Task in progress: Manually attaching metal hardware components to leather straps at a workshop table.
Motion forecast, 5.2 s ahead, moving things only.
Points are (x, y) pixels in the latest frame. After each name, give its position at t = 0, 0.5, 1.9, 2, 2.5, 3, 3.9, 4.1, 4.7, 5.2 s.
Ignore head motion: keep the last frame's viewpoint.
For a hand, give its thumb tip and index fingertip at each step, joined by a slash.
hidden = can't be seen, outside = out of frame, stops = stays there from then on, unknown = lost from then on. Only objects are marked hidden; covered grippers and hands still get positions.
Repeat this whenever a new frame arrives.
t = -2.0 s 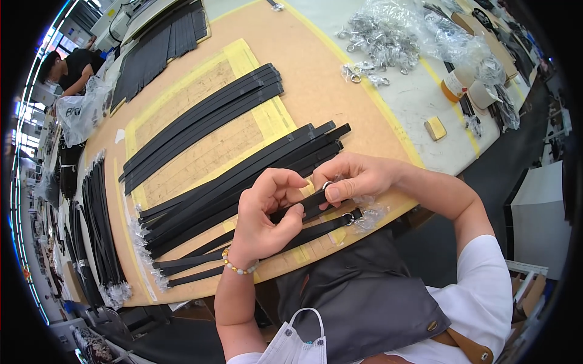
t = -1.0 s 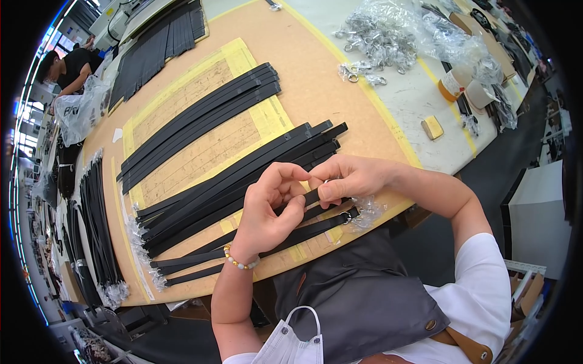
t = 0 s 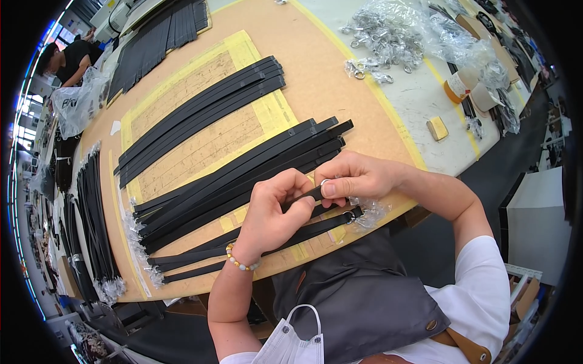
metal swivel clasp: (325, 185) (326, 187) (326, 187) (325, 188) (344, 196) (353, 182) stops
metal swivel clasp: hidden hidden hidden hidden hidden hidden (337, 94) (324, 79) (311, 111) (307, 147)
handful of metal clasps: hidden hidden hidden hidden hidden (388, 52) (384, 80) stops
left hand: (306, 197)/(307, 199) (306, 201)/(308, 202) (311, 206)/(310, 203) (316, 209)/(313, 204) (330, 211)/(324, 213) (299, 174)/(298, 160) (305, 156)/(298, 147) (304, 153)/(294, 145) (290, 139)/(282, 121) (303, 158)/(295, 143)
right hand: (322, 191)/(331, 204) (323, 194)/(333, 204) (324, 194)/(331, 206) (323, 194)/(331, 206) (332, 171)/(334, 190) (352, 58)/(364, 50) (349, 92)/(341, 86) (334, 83)/(329, 77) (321, 114)/(315, 103) (325, 144)/(316, 136)

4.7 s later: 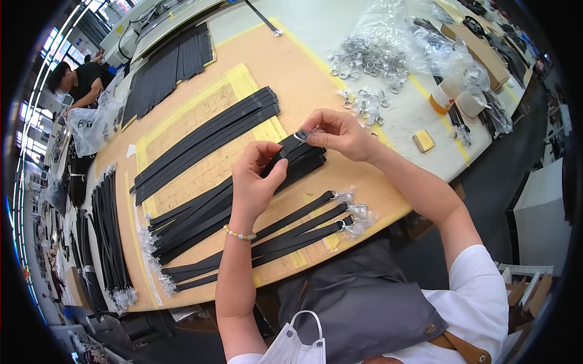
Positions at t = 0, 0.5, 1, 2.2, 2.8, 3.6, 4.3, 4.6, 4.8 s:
black leather strap: (223, 218) (230, 215) (235, 217) (236, 223) (237, 220) (239, 216) (232, 218) (233, 219) (236, 223)
metal swivel clasp: (302, 136) (298, 167) (308, 180) hidden (318, 175) (317, 179) (319, 183) (316, 182) (323, 182)
left hand: (285, 161)/(278, 146) (296, 177)/(288, 164) (304, 191)/(301, 182) (307, 193)/(298, 183) (309, 192)/(301, 182) (310, 196)/(304, 186) (292, 198)/(294, 180) (293, 197)/(295, 181) (299, 196)/(302, 183)
right hand: (310, 138)/(305, 130) (313, 163)/(306, 158) (317, 172)/(308, 173) unknown

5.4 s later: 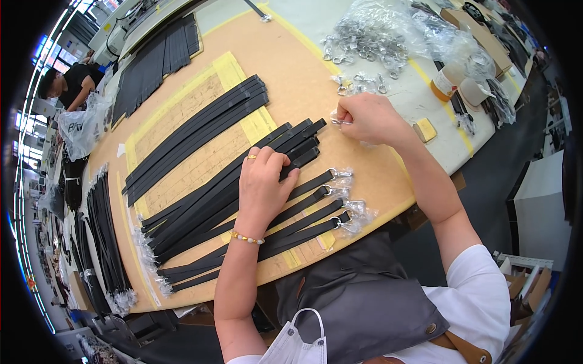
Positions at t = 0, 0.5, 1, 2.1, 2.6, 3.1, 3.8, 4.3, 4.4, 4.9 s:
black leather strap: (228, 209) (221, 221) (222, 222) (226, 223) (231, 219) (231, 219) (231, 220) (228, 227) stops
metal swivel clasp: (338, 119) (304, 140) (297, 154) (302, 183) (310, 175) stops
left hand: (293, 170)/(285, 164) (285, 166)/(279, 154) (288, 174)/(280, 159) (304, 193)/(298, 182) (308, 193)/(295, 178) (305, 192)/(297, 182) stops
right hand: (348, 125)/(348, 116) (313, 146)/(313, 135) (308, 164)/(315, 142) (314, 177)/(302, 174) (307, 184)/(311, 186) (308, 186)/(313, 187) (307, 187)/(313, 189) (306, 186)/(313, 188) (305, 187)/(312, 189) (305, 191)/(315, 198)

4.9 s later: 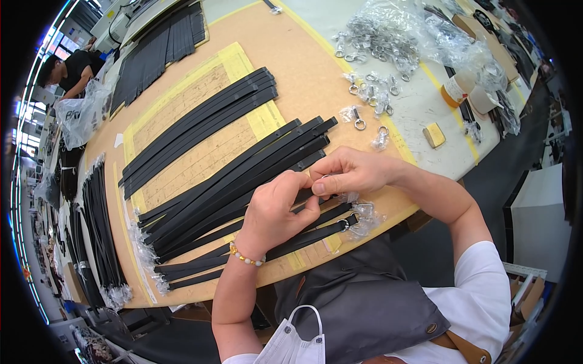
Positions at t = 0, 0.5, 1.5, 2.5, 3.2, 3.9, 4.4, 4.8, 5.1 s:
metal swivel clasp: (326, 177) (328, 179) (365, 176) (365, 176) (365, 176) hidden hidden hidden hidden
black leather strap: hidden hidden (230, 206) (223, 217) (224, 219) (227, 222) (234, 216) (236, 219) (234, 221)
metal swivel clasp: (356, 119) (356, 119) (359, 120) (317, 136) (320, 163) (310, 180) (319, 184) (321, 174) (320, 174)
left hand: (313, 196)/(309, 184) (304, 206)/(301, 179) (302, 174)/(297, 171) (291, 165)/(284, 161) (300, 182)/(290, 165) (303, 188)/(295, 176) (312, 196)/(310, 185) (315, 192)/(307, 177) (314, 192)/(303, 180)
right hand: (316, 193)/(324, 200) (317, 192)/(324, 200) (356, 108)/(354, 105) (328, 138)/(323, 127) (328, 157)/(319, 152) (328, 167)/(314, 164) (321, 194)/(314, 186) (317, 185)/(319, 182) (314, 183)/(318, 185)

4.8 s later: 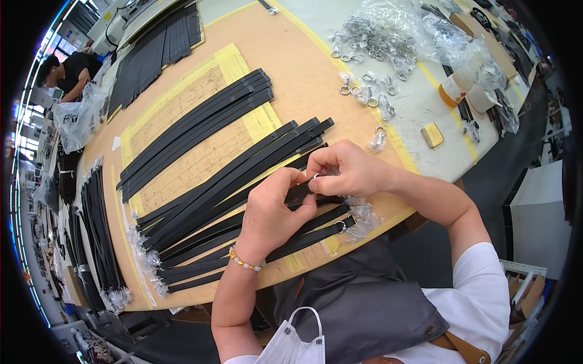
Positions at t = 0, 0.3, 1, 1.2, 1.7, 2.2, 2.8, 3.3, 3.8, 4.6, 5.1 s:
black leather strap: (232, 222) (231, 225) (230, 226) (230, 226) (229, 226) (229, 225) (224, 229) (227, 230) (216, 236) stops
metal swivel clasp: (317, 177) (316, 176) (316, 177) (317, 178) (318, 178) (316, 180) (316, 184) (314, 192) (315, 185) (328, 180) (346, 178)
left hand: (312, 195)/(303, 179) (310, 194)/(299, 183) (309, 195)/(300, 183) (309, 195)/(300, 183) (309, 198)/(302, 186) (308, 196)/(301, 187) (298, 202)/(295, 174) (316, 203)/(300, 209) (301, 207)/(289, 211) (290, 173)/(288, 174) (294, 172)/(284, 163)
right hand: (314, 187)/(315, 184) (311, 186)/(315, 187) (310, 187)/(316, 188) (311, 188)/(316, 188) (307, 187)/(313, 192) (308, 192)/(318, 203) (311, 186)/(316, 200) (316, 198)/(322, 200) (317, 189)/(321, 198) (320, 194)/(331, 189) (343, 137)/(358, 135)

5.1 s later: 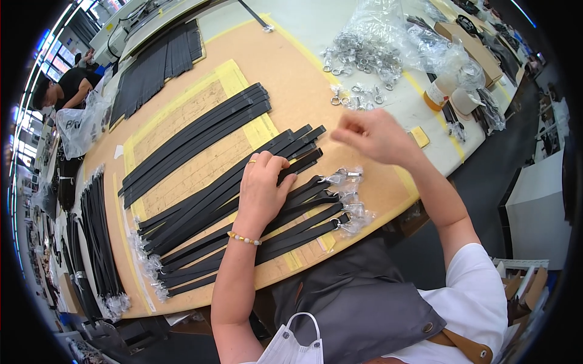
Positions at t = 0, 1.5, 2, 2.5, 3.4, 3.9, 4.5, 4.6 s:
black leather strap: (228, 208) (217, 218) (223, 213) (233, 208) stops
metal swivel clasp: hidden (300, 162) (309, 182) (312, 180) stops
left hand: (292, 175)/(284, 167) (289, 181)/(283, 164) (301, 188)/(296, 175) (306, 193)/(304, 181) (305, 195)/(298, 182) stops
right hand: (336, 141)/(350, 139) (311, 169)/(304, 152) (315, 169)/(306, 166) (308, 191)/(308, 188) (308, 186)/(312, 189) stops

